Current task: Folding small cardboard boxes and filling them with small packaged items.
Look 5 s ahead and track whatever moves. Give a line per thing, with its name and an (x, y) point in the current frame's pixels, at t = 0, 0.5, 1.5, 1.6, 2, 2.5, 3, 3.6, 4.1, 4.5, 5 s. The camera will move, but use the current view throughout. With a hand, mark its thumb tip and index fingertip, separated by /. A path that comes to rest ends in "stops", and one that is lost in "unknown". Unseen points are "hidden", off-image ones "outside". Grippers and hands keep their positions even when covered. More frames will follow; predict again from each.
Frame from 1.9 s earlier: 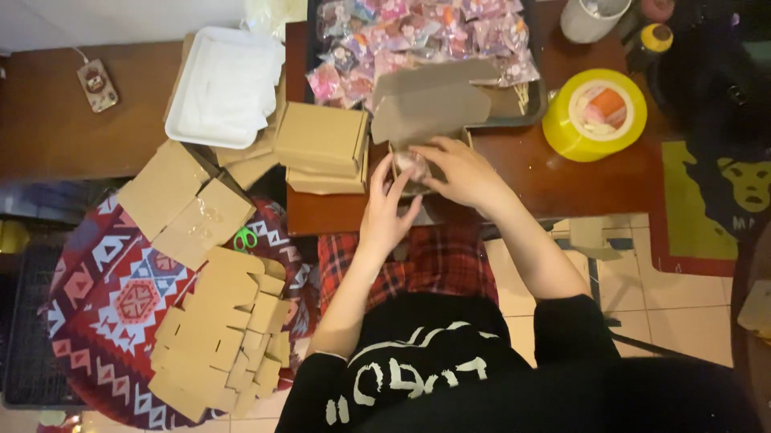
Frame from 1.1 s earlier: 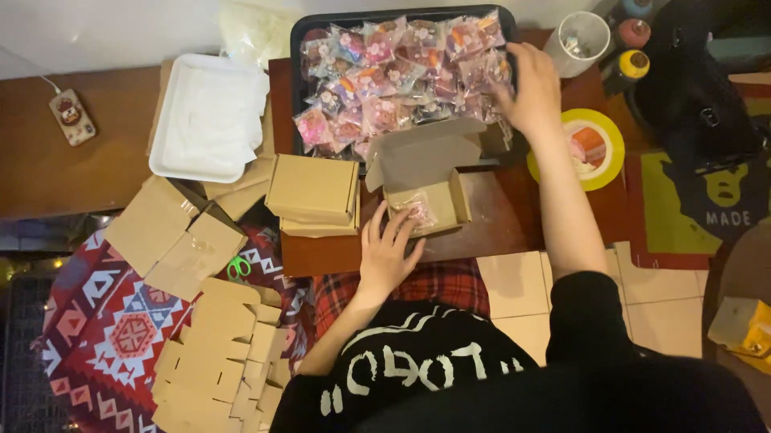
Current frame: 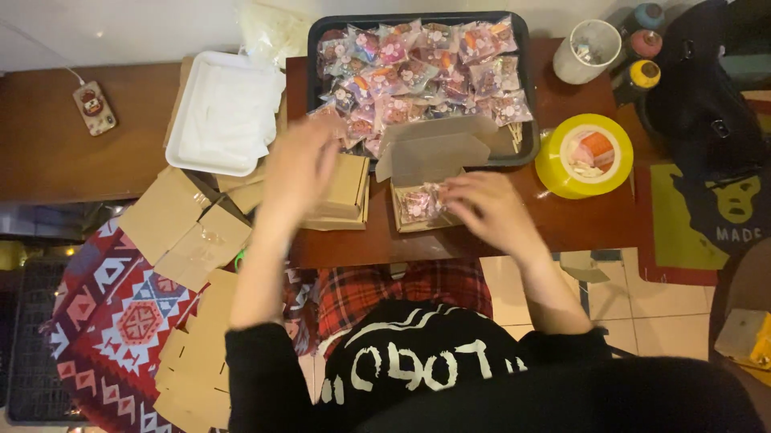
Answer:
small brown cardboard mailer box: (429, 197) (429, 197) (429, 197) (429, 197) (429, 197) (429, 197) (438, 212) (447, 221) (451, 223) (449, 221) (445, 217)
clear packet with bright pink trinket: (323, 118) (320, 112) (418, 205) (416, 205) (415, 207) (403, 212) (426, 221) (426, 221) (434, 221) (433, 205) (433, 205)
clear packet with mauve flower trinket: (507, 108) (491, 91) (442, 191) (435, 193) (433, 197) (430, 201) (464, 202) stops
left hand: (334, 145)/(338, 130) (328, 131)/(306, 91) (415, 227)/(409, 190) (414, 227)/(409, 192) (428, 239)/(410, 194) (431, 250)/(417, 203) (442, 244)/(385, 192) (441, 251)/(410, 199) (440, 255)/(421, 215) (438, 255)/(412, 204) (435, 247)/(407, 207)
right hand: (453, 207)/(452, 196) (487, 107)/(494, 73) (443, 201)/(449, 179) (442, 202)/(443, 187) (448, 211)/(442, 184) (429, 233)/(429, 194) (475, 197)/(482, 195) (474, 213)/(486, 195) (482, 211)/(484, 200) (485, 220)/(484, 204) (476, 237)/(479, 203)

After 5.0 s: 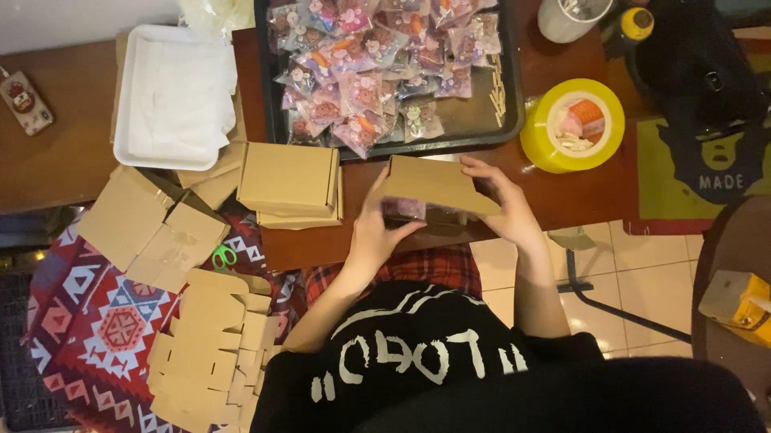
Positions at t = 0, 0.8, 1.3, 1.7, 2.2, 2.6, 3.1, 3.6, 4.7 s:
small brown cardboard mailer box: (431, 192) (444, 207) (436, 187) (426, 182) (424, 188) (428, 201) (421, 198) (414, 193) (431, 207)
left hand: (424, 222)/(390, 183) (417, 222)/(403, 186) (422, 203)/(379, 152) (416, 195)/(386, 163) (415, 206)/(380, 167) (426, 233)/(378, 163) (410, 205)/(382, 166) (398, 194)/(371, 159) (415, 185)/(395, 148)
right hand: (466, 208)/(466, 172) (459, 237)/(461, 174) (465, 186)/(484, 156) (458, 175)/(473, 154) (470, 173)/(464, 155) (485, 192)/(468, 169) (459, 214)/(466, 163) (450, 196)/(462, 162) (464, 193)/(455, 164)

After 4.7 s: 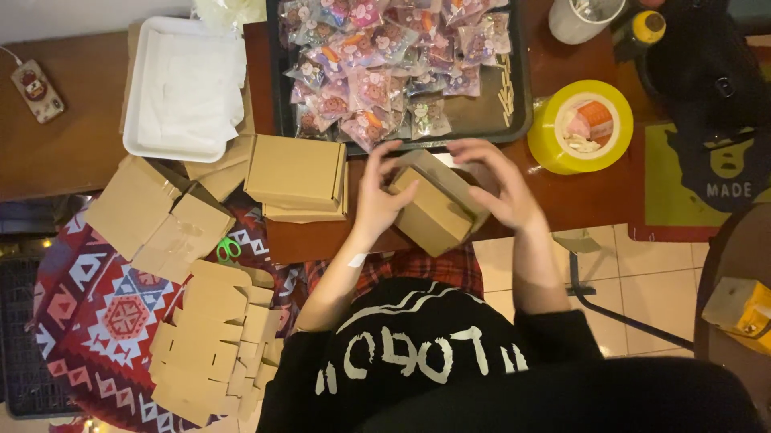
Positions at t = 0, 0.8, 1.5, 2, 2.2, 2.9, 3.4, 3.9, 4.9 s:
small brown cardboard mailer box: (434, 204) (435, 215) (441, 198) (426, 201) (428, 196) (427, 189) (424, 191) (421, 184) (427, 182)
left hand: (417, 182)/(398, 144) (423, 188)/(410, 146) (434, 185)/(415, 154) (399, 160)/(404, 157) (401, 164)/(400, 154) (391, 161)/(386, 144) (380, 157)/(388, 147) (374, 164)/(385, 145) (402, 173)/(385, 150)
right hand: (466, 192)/(458, 162) (437, 163)/(433, 157) (456, 176)/(433, 125) (478, 220)/(457, 201) (467, 197)/(470, 186) (478, 188)/(465, 177) (471, 191)/(467, 189) (444, 203)/(461, 170) (456, 195)/(465, 179)

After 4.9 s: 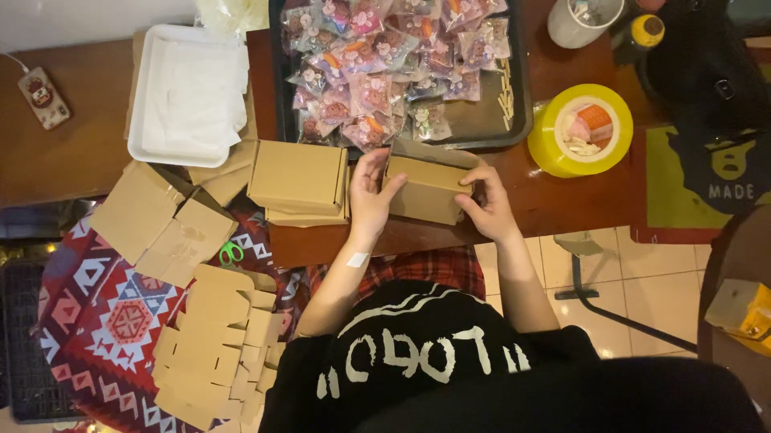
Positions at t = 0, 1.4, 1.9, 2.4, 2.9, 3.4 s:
small brown cardboard mailer box: (429, 185) (428, 194) (443, 197) (329, 216) (280, 184) (263, 172)
left hand: (404, 177)/(387, 153) (404, 174)/(394, 164) (428, 203)/(401, 168) (319, 254)/(285, 226) (272, 215)/(256, 195) (201, 191)/(194, 173)
right hand: (458, 198)/(467, 182) (457, 183)/(465, 167) (477, 187)/(480, 171) (376, 233)/(377, 189) (318, 224)/(315, 220) (538, 248)/(550, 198)

